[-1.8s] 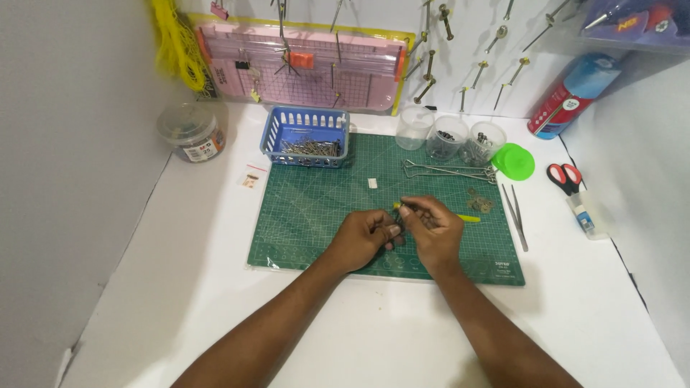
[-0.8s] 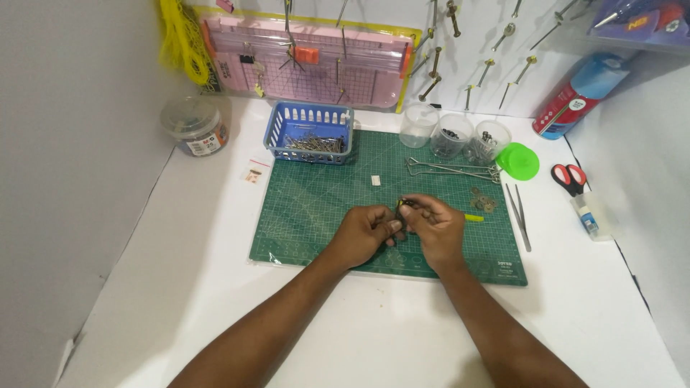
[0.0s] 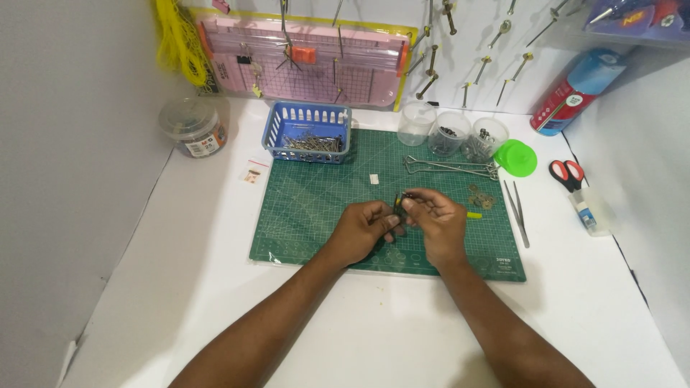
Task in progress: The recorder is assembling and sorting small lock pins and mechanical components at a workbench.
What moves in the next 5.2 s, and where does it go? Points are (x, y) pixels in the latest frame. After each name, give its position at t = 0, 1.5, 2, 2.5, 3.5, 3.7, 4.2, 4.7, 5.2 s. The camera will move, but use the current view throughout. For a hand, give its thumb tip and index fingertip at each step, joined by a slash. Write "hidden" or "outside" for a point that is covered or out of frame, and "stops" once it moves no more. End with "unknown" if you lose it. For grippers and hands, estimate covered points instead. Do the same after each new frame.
yellow-green toothbrush: (439, 209) (439, 209) (439, 209) (437, 210) (411, 180) (413, 180) (413, 180) (400, 186) (393, 202)
bunch of long dark metal pins: (397, 209) (396, 204) (384, 195) (354, 175) (366, 182) (379, 194) (385, 201) (360, 181) (364, 185)
left hand: (397, 218)/(397, 225) (397, 214)/(402, 217) (383, 204)/(387, 209) (356, 182)/(359, 188) (365, 186)/(371, 193) (378, 202)/(382, 207) (384, 209)/(384, 218) (363, 192)/(368, 198) (364, 194)/(369, 200)
right hand: (407, 203)/(407, 192) (409, 199)/(407, 188) (415, 198)/(415, 184) (442, 219)/(446, 209) (392, 195)/(395, 183) (393, 192)/(394, 185) (390, 194)/(390, 191) (410, 186)/(405, 186) (407, 194)/(406, 195)

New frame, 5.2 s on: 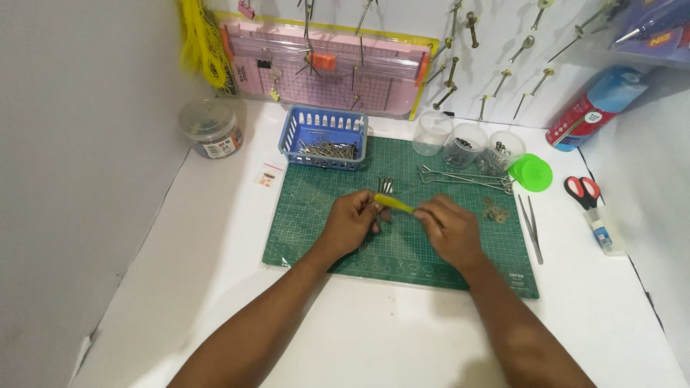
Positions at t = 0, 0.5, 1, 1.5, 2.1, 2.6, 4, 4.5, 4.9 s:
yellow-green toothbrush: (412, 211) (428, 191) (438, 190) (400, 212) (435, 185) (425, 191) (406, 198) (422, 188) (429, 186)
left hand: (383, 202)/(387, 208) (382, 203)/(387, 209) (380, 201)/(387, 208) (376, 200)/(384, 206) (375, 196)/(380, 206) (373, 195)/(378, 206) stops
right hand: (426, 204)/(424, 206) (431, 198)/(430, 196) (442, 195)/(439, 196) (414, 208)/(412, 206) (433, 197)/(434, 189) (431, 199)/(432, 187) (413, 208)/(412, 195) (424, 199)/(425, 187) (431, 199)/(431, 185)

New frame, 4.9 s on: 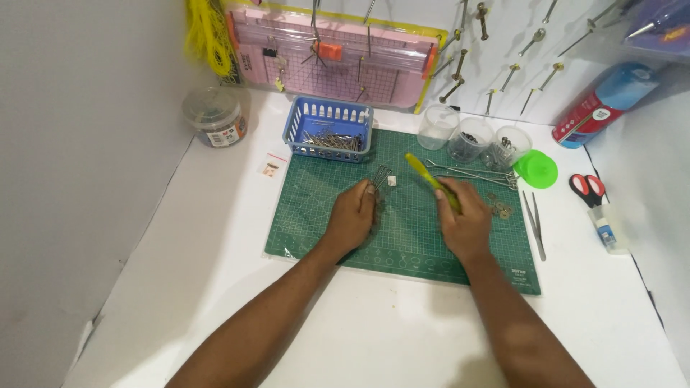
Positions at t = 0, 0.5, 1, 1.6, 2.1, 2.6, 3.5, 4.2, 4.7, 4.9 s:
yellow-green toothbrush: (434, 182) (430, 188) (411, 199) (432, 183) (435, 184) (423, 193) (410, 199) (448, 181) (450, 185) (413, 194)
left hand: (372, 188)/(377, 202) (374, 188)/(377, 202) (374, 189)/(377, 201) (374, 188)/(376, 203) (370, 186)/(375, 199) (372, 186)/(377, 200) (376, 188)/(380, 200) (379, 190)/(383, 199) (382, 192)/(388, 193) (383, 194)/(388, 192)
right hand: (436, 195)/(436, 181) (433, 197)/(434, 186) (421, 204)/(420, 193) (435, 194)/(437, 182) (436, 193)/(437, 180) (430, 199)/(431, 188) (422, 201)/(422, 190) (449, 191)/(452, 180) (453, 193)/(456, 184) (421, 202)/(423, 190)

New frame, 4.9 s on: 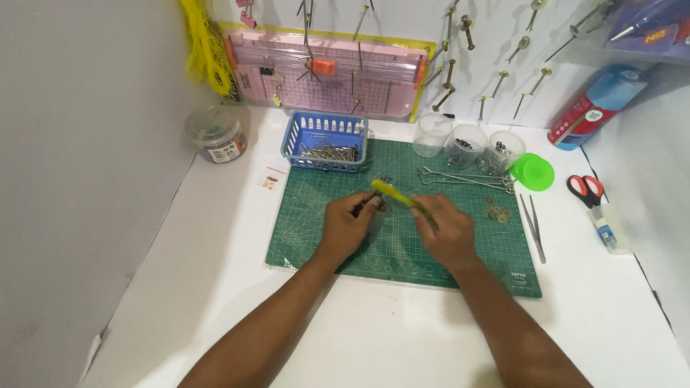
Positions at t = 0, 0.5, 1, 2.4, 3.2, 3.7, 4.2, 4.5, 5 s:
yellow-green toothbrush: (408, 202) (446, 183) (430, 195) (403, 201) (409, 197) (432, 188) (406, 205) (424, 192) (398, 208)
left hand: (378, 202)/(383, 200) (382, 203)/(383, 203) (379, 203)/(379, 208) (365, 196)/(370, 204) (367, 196)/(367, 210) stops
right hand: (415, 209)/(416, 196) (442, 194)/(444, 186) (435, 202)/(437, 193) (411, 208)/(411, 198) (416, 206)/(416, 195) (431, 198)/(431, 189) (415, 210)/(415, 199) (425, 202)/(425, 193) (410, 210)/(410, 200)

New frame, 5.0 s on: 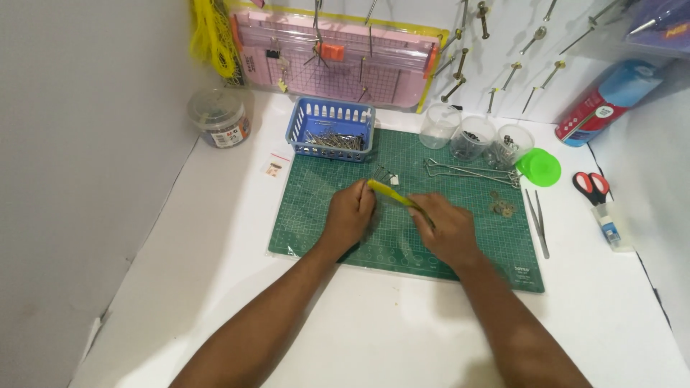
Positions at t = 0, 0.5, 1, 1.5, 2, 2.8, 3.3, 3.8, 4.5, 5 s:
yellow-green toothbrush: (404, 200) (428, 179) (442, 181) (424, 192) (409, 196) (428, 182) (419, 193) (413, 191) (410, 192) (431, 184)
right hand: (417, 203)/(416, 193) (430, 192)/(431, 180) (443, 192)/(445, 182) (431, 197)/(433, 185) (416, 204)/(417, 193) (429, 193)/(431, 184) (424, 200)/(427, 189) (419, 202)/(421, 189) (417, 202)/(417, 191) (432, 195)/(433, 184)

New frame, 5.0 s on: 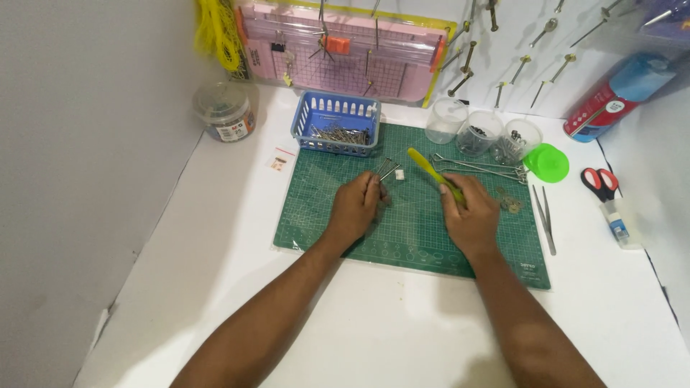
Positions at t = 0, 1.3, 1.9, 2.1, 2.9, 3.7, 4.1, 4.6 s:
yellow-green toothbrush: (438, 177) (437, 194) stops
bunch of long dark metal pins: (383, 174) (403, 195) stops
left hand: (378, 179)/(381, 191) (406, 201)/(407, 203) (409, 209)/(414, 199) (407, 204)/(411, 196) (409, 206)/(415, 201) (409, 203)/(414, 195) (411, 205)/(418, 200) (412, 207)/(417, 203)
right hand: (438, 189)/(439, 177) (416, 189)/(412, 184) (411, 195)/(410, 191) (408, 193)/(409, 172) (413, 193)/(414, 180) (413, 191)/(411, 177) (413, 193)/(412, 189) (411, 196)/(410, 190)

